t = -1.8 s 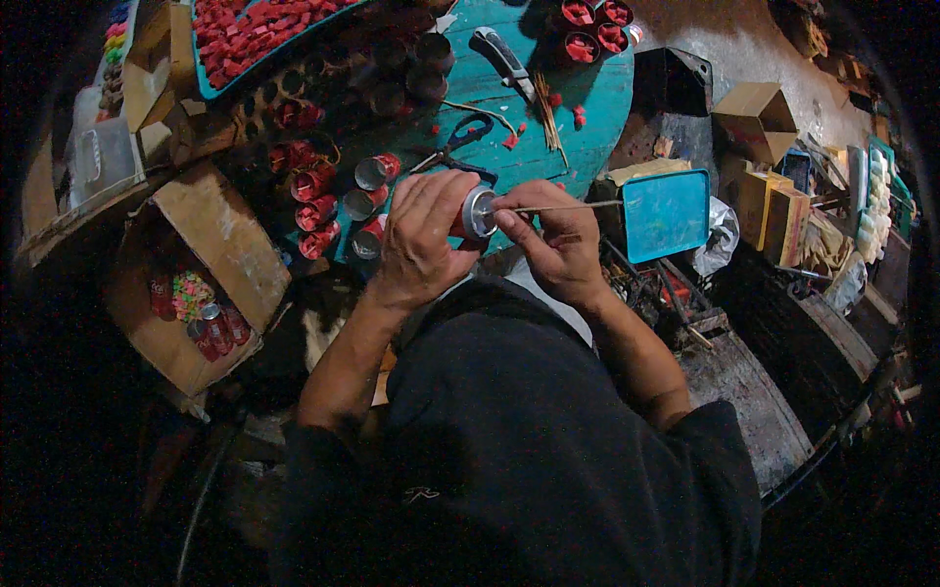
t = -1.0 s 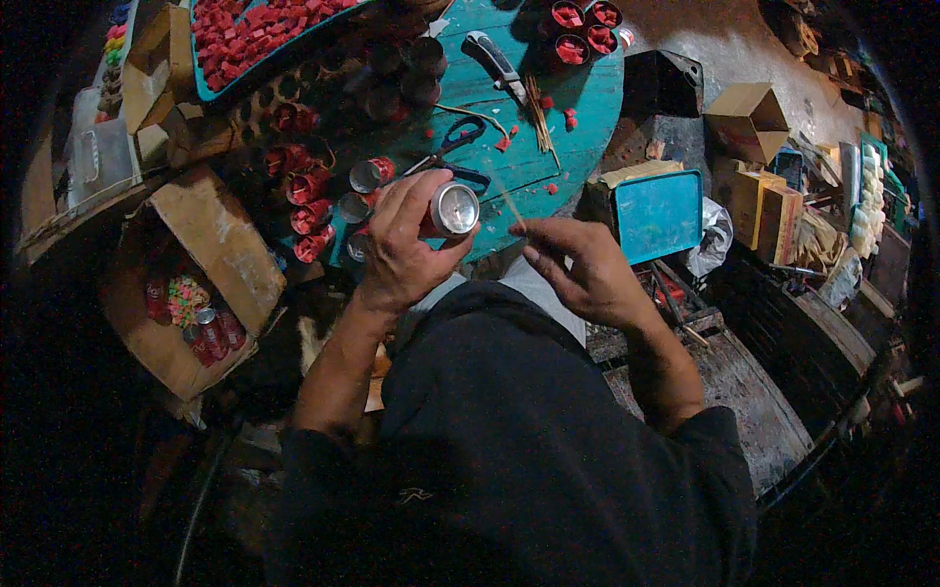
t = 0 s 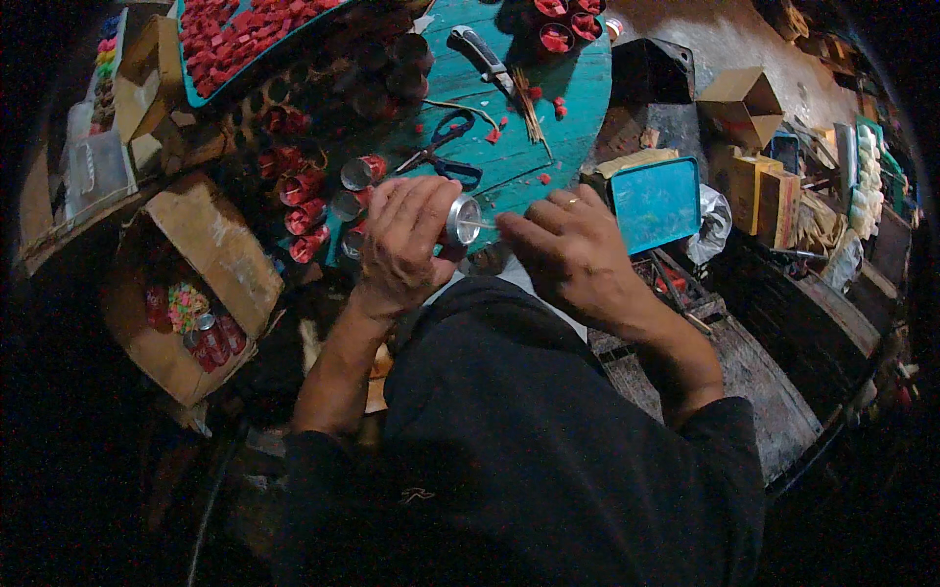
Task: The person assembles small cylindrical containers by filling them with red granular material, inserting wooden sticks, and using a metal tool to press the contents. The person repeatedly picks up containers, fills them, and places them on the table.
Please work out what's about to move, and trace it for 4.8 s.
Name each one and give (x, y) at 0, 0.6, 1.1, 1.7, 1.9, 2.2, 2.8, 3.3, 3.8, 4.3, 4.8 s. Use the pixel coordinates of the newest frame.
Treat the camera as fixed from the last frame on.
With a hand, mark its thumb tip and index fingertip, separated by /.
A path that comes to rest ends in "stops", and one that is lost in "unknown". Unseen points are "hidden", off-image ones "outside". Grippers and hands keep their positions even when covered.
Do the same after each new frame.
red cut-open soda can: (452, 219) (468, 219) (468, 197) (495, 184) (518, 180) (499, 173) stops
thin stick-like wick: (482, 225) (491, 211) hidden hidden hidden hidden (498, 190) (498, 190) (498, 190) (495, 184) hidden
left hand: (456, 235)/(456, 181) (478, 239)/(471, 175) (497, 210)/(479, 160) (477, 137)/(486, 149) (502, 148)/(487, 164) (478, 148)/(473, 147) (479, 143)/(474, 132) (477, 139)/(468, 141) (486, 196)/(483, 177) (499, 202)/(489, 188) (489, 188)/(484, 180)
right hand: (516, 245)/(503, 219) (506, 220)/(501, 202) (496, 198)/(498, 177) (509, 205)/(501, 157) (527, 184)/(514, 159) (494, 174)/(502, 167) (550, 117)/(533, 95) (506, 129)/(500, 117) (522, 152)/(519, 142) (549, 185)/(542, 162) (548, 182)/(551, 178)

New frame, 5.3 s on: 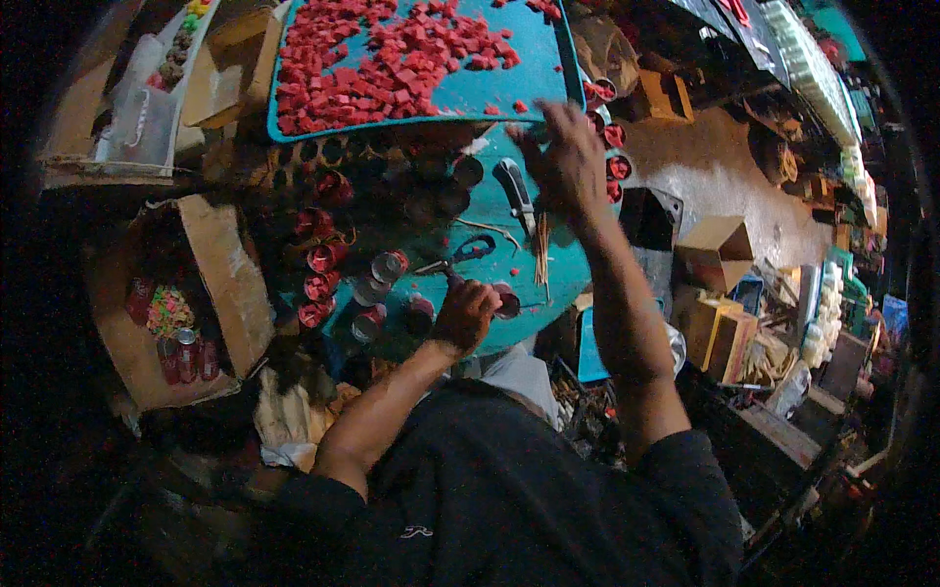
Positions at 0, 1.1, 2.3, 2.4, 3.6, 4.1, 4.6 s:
handful of red wax chunks: hidden (480, 35) (530, 295) (526, 297) hidden hidden hidden
left hand: (494, 308)/(496, 303) (506, 307)/(508, 294) (482, 328)/(499, 307) (481, 328)/(496, 309) (497, 299)/(504, 293) (512, 305)/(516, 300) (511, 310)/(514, 302)
right hand: (512, 140)/(536, 108) (477, 29)/(472, 20) (543, 285)/(530, 282) (541, 286)/(529, 282) (570, 255)/(571, 247) outside outside

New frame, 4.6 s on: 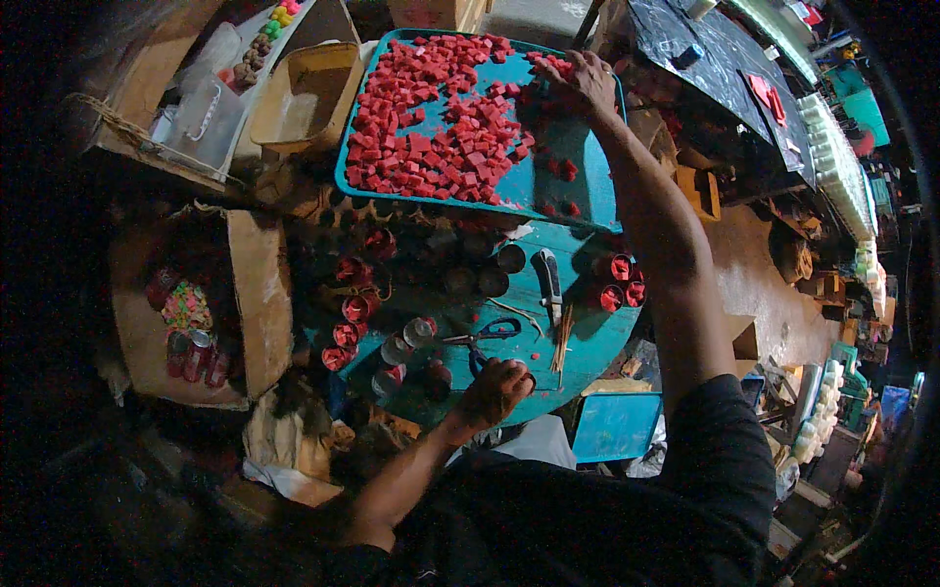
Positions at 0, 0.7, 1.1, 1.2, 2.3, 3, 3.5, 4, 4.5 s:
handful of red wax chunks: (554, 68) (567, 70) (632, 254) (595, 347) (537, 382) (526, 376) (510, 378) stops
left hand: (523, 391)/(527, 384) (526, 391)/(528, 384) (519, 383)/(520, 372) (516, 388)/(518, 381) (514, 371)/(518, 363) (517, 369)/(519, 360) (504, 381)/(508, 368) (488, 343)/(492, 337) (503, 373)/(508, 362)
right hand: (542, 71)/(566, 54) (569, 57)/(574, 64) (658, 216)/(634, 215) (622, 308)/(601, 311) (567, 373)/(555, 374) (557, 376)/(545, 376) (543, 374)/(539, 361) (552, 359)/(554, 347) (537, 358)/(540, 352)

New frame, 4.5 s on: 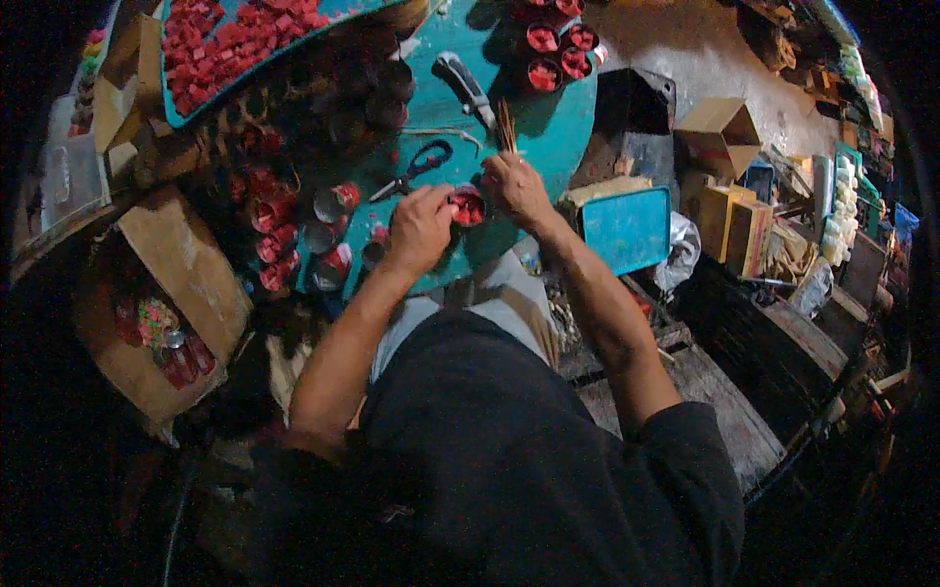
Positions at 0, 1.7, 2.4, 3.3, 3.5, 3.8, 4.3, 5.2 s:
red cut-open soda can: (467, 207) (467, 207) (467, 207) (472, 212) (487, 205) (579, 122) (576, 100) (576, 100)
red cut-open soda can: (376, 247) (376, 247) (376, 247) (376, 247) (376, 247) (376, 247) (376, 247) (450, 191)
handful of red wax chunks: (467, 210) (467, 210) (467, 210) (472, 212) (489, 205) (581, 121) (578, 100) (578, 100)
left hand: (448, 209)/(449, 195) (451, 235)/(439, 221) (457, 222)/(452, 202) (455, 232)/(451, 190) (465, 225)/(465, 184) (541, 245)/(547, 209) (552, 262)/(558, 236) (455, 208)/(441, 177)
right hand: (490, 179)/(491, 171) outside (488, 200)/(479, 192) (475, 224)/(478, 183) (484, 212)/(494, 177) (561, 141)/(574, 111) (509, 167)/(520, 165) (523, 195)/(524, 201)

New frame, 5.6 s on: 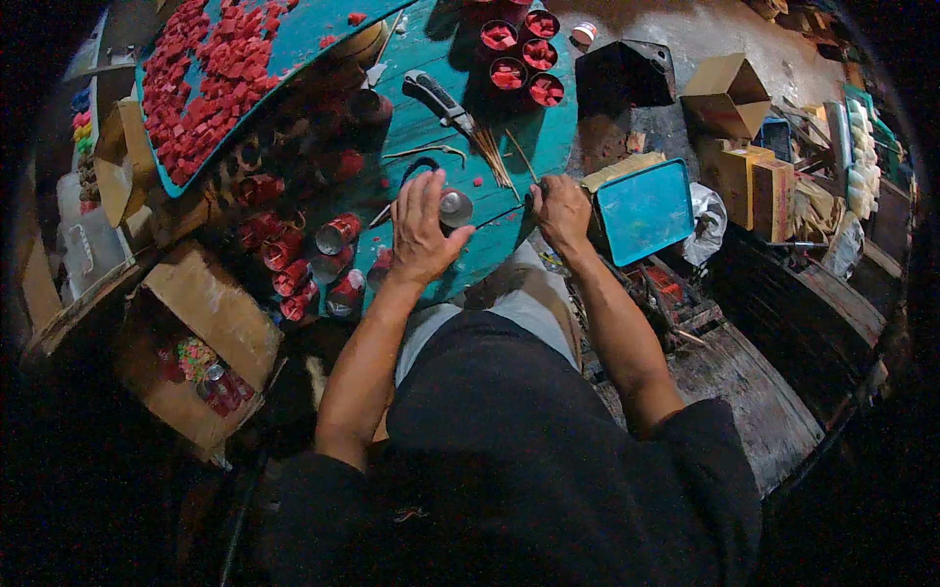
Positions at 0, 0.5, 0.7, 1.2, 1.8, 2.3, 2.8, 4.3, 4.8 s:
red cut-open soda can: (452, 208) (441, 212) (450, 234) (463, 252) (467, 256) (471, 259) (473, 255) (463, 226) (472, 225)
thin stick-like wick: (521, 156) (508, 142) (512, 153) (502, 188) (483, 258) (492, 258) hidden (466, 245) (477, 240)
left hand: (467, 228)/(440, 171) (463, 189)/(431, 203) (463, 231)/(449, 209) (470, 274)/(468, 225) (467, 281)/(474, 230) (479, 281)/(476, 230) (483, 279)/(477, 225) (437, 189)/(460, 191) (461, 192)/(463, 208)
right hand: (531, 188)/(541, 183) (518, 156)/(524, 149) (525, 167)/(525, 162) (532, 277)/(515, 252) (505, 284)/(499, 254) (517, 274)/(507, 249) (512, 265)/(499, 248) (492, 268)/(485, 213) (481, 251)/(477, 206)

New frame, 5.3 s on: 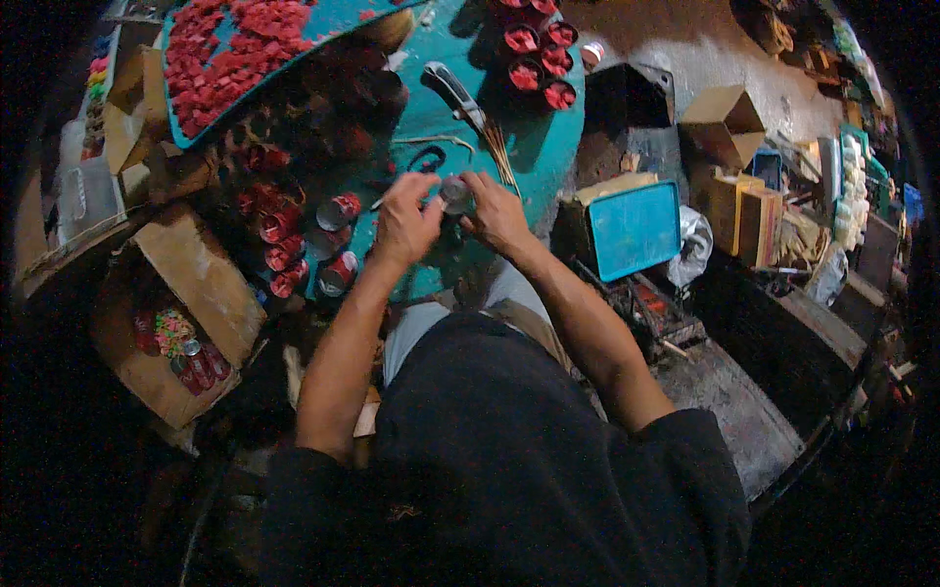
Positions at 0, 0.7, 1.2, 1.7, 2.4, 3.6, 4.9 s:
handful of red wax chunks: hidden hidden hidden (229, 19) outside (480, 179) (477, 188)
left hand: (433, 197)/(431, 175) (243, 115)/(211, 106) (242, 114)/(203, 108) (245, 114)/(207, 108) (244, 165)/(215, 159) (440, 216)/(440, 206) (436, 208)/(444, 192)
right hand: (464, 218)/(465, 175) outside (217, 13)/outside (215, 33)/(193, 21) outside (508, 148)/(481, 157) (501, 161)/(482, 170)

